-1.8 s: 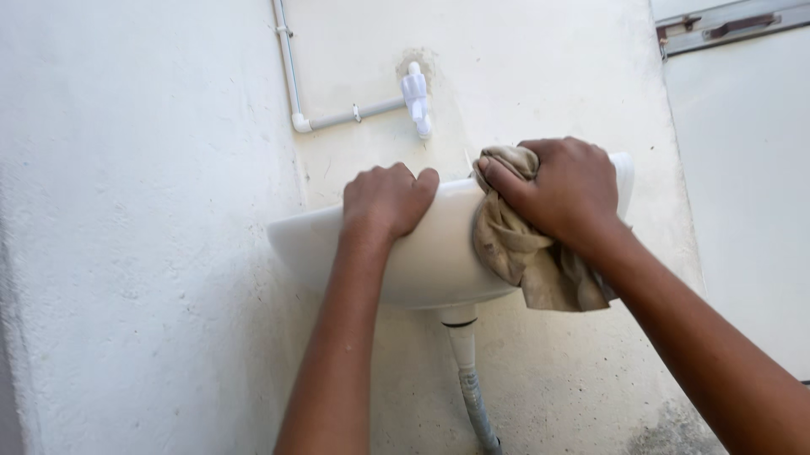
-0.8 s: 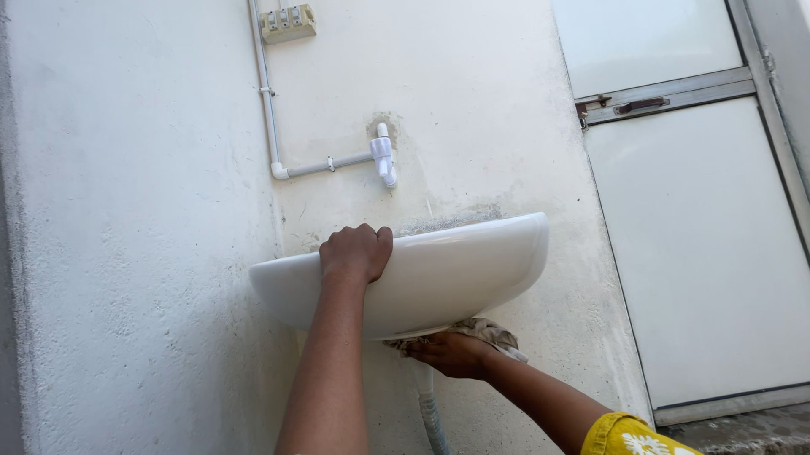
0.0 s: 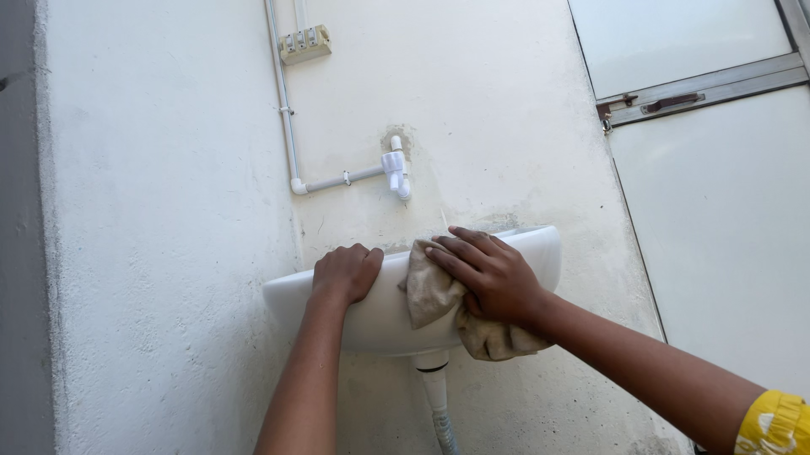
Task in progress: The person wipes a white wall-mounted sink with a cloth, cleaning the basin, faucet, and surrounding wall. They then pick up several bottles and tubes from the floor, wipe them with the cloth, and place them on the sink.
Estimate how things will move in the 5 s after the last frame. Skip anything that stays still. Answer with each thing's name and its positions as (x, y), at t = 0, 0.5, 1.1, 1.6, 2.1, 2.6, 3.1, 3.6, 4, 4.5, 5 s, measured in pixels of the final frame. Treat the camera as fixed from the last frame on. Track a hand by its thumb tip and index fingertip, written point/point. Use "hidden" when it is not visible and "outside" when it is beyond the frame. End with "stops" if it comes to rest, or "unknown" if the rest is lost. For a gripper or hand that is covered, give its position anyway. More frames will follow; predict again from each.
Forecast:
beige cloth: (456, 297) (398, 323) (416, 269) (376, 296) (285, 296) (357, 291) (365, 314) (355, 331) (330, 358) (344, 361) (298, 292)
left hand: (374, 252)/(368, 268) (338, 298)/(310, 280) (469, 248)/(406, 235) (363, 261)/(337, 254) (280, 286)/(265, 289) (395, 292)/(365, 298) (412, 293)/(361, 311) (391, 308)/(347, 319) (345, 337)/(336, 342) (305, 337)/(319, 328) (322, 276)/(294, 270)
right hand: (452, 281)/(431, 251) (383, 278)/(383, 268) (419, 183)/(401, 211) (372, 216)/(399, 247) (369, 244)/(416, 276) (377, 242)/(415, 265) (377, 243)/(411, 264) (379, 249)/(410, 259) (388, 252)/(414, 257) (388, 253)/(411, 255) (369, 250)/(394, 258)

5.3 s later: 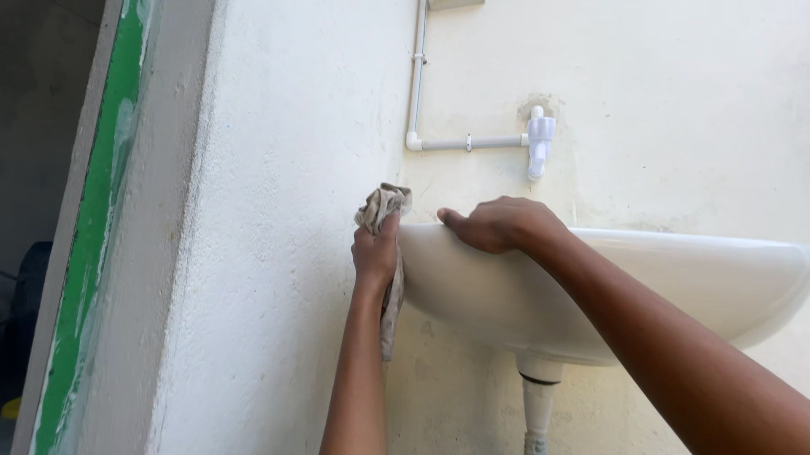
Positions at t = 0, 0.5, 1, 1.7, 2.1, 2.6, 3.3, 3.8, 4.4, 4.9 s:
beige cloth: (387, 234) (409, 308) (508, 347) (448, 335) (434, 285) (485, 208) (489, 283) (488, 311) (461, 308) (558, 249)
left hand: (393, 213)/(388, 215) (375, 268)/(395, 260) (475, 322)/(496, 319) (400, 287)/(427, 278) (394, 231)/(421, 234) (413, 89)/(477, 149) (491, 188)/(457, 219) (470, 156)/(471, 206) (487, 194)/(463, 218) (488, 192)/(462, 233)
right hand: (445, 211)/(480, 234) (436, 200)/(479, 239) (445, 202)/(480, 227) (445, 208)/(478, 233) (426, 200)/(461, 239) (487, 177)/(497, 126) (527, 299)/(479, 289) (412, 312)/(399, 274) (418, 314)/(406, 294) (521, 273)/(512, 243)

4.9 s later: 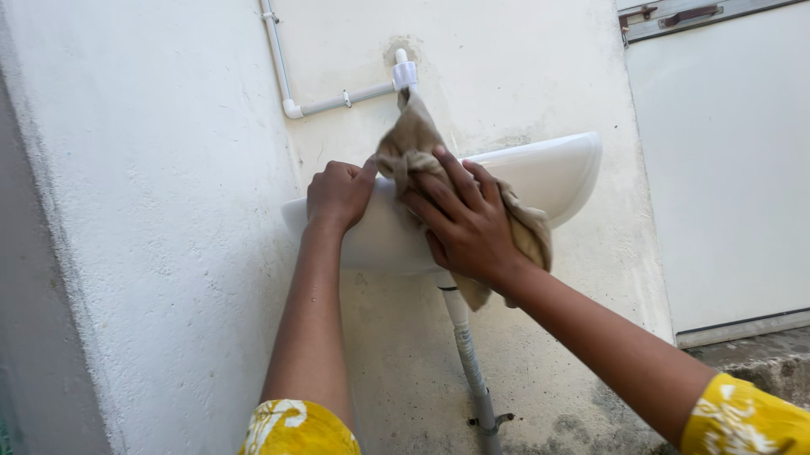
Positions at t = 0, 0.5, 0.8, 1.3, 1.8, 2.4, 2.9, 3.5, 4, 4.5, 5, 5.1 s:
beige cloth: (449, 190) (529, 178) (608, 161) (608, 192) (580, 171) (541, 161) (487, 187) (520, 228) (579, 174) (569, 166) (530, 206) (475, 221)
left hand: (381, 156)/(369, 199) (452, 156)/(413, 188) (594, 132)/(552, 167) (591, 139)/(550, 179) (573, 96)/(584, 91) (559, 173)/(466, 150) (453, 171)/(456, 147) (538, 116)/(518, 98) (638, 142)/(552, 137) (631, 133)/(564, 91) (453, 100)/(446, 79) (313, 114)/(326, 97)
right hand: (427, 219)/(411, 196) (512, 192)/(505, 167) (607, 161)/(609, 132) (610, 153)/(590, 141) (570, 199)/(572, 150) (549, 122)/(517, 106) (503, 145)/(494, 96) (480, 186)/(501, 163) (581, 120)/(573, 144) (541, 142)/(532, 148) (464, 165)/(489, 169) (403, 169)/(444, 181)

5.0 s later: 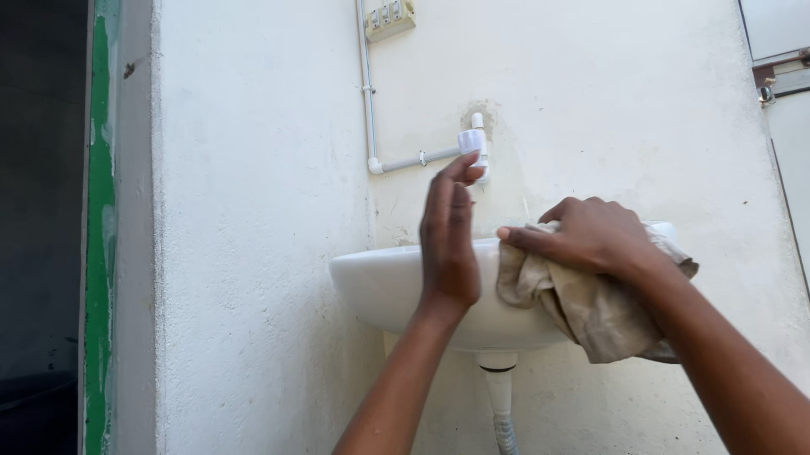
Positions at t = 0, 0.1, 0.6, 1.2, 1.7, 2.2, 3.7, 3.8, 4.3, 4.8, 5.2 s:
beige cloth: (589, 291) (511, 299) (455, 285) (406, 268) (355, 264) (390, 237) (365, 247) (362, 247) (348, 259) (370, 235) (389, 293)
left hand: (453, 189)/(469, 159) (330, 195)/(362, 173) (342, 227)/(379, 244) (274, 262)/(303, 245) (366, 222)/(349, 214) (395, 225)/(393, 227) (352, 255)/(370, 252) (347, 260)/(372, 247) (344, 260)/(360, 257) (362, 230)/(391, 240) (405, 286)/(422, 283)
right hand: (507, 237)/(550, 241) (437, 237)/(488, 250) (390, 231)/(440, 245) (338, 247)/(364, 247) (375, 202)/(399, 216) (336, 246)/(388, 244) (361, 282)/(394, 260) (357, 283)/(391, 261) (355, 279)/(385, 254) (355, 280)/(386, 254) (353, 283)/(378, 260)

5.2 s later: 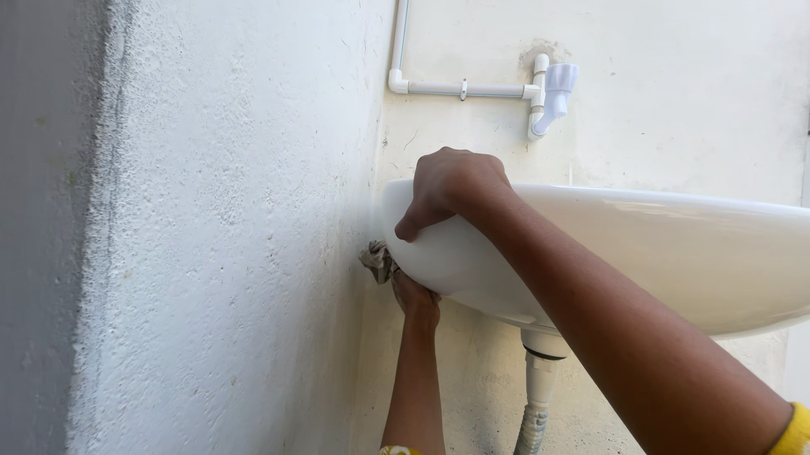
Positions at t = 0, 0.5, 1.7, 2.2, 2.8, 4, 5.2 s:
beige cloth: (382, 263) (401, 321) (497, 345) (515, 267) (569, 311) (591, 362) (593, 358)
left hand: (408, 258)/(426, 259) (407, 271)/(432, 263) (605, 175)/(531, 218) (581, 176)/(516, 226) (596, 174)/(523, 202) (613, 348)/(511, 317) (583, 353)/(547, 327)
right hand: (413, 244)/(442, 217) (378, 224)/(423, 200) (543, 365)/(519, 360) (545, 316)/(538, 313) (654, 332)/(634, 339) (551, 348)/(607, 352) (564, 341)/(583, 345)

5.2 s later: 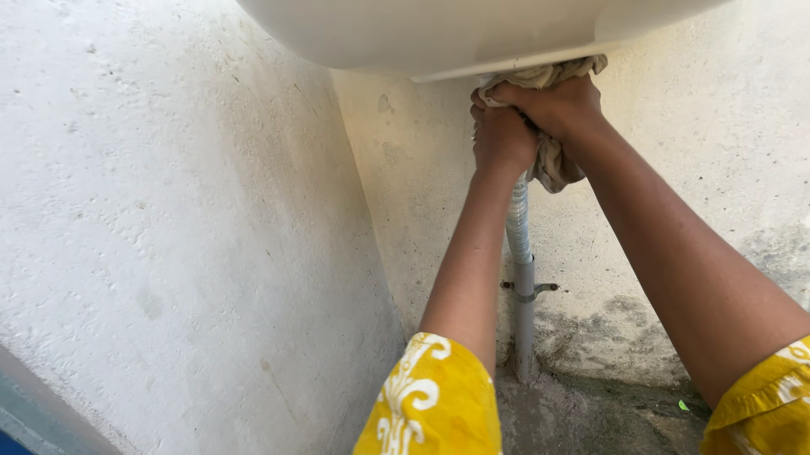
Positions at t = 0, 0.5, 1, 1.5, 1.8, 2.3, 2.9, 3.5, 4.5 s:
beige cloth: (547, 107) (560, 127) (521, 191) (511, 134) (513, 180) (475, 234) (55, 437) outside outside
left hand: (535, 106)/(495, 87) (527, 154)/(547, 169) (396, 167)/(408, 163) (434, 118)/(433, 131) (458, 71)/(470, 86) (480, 241)/(482, 241) outside outside unknown
right hand: (496, 96)/(536, 94) (582, 76)/(569, 101) (587, 139)/(573, 143) (569, 83)/(553, 78) (530, 62)/(526, 71) (487, 251)/(499, 235) (59, 439)/(81, 392) outside outside

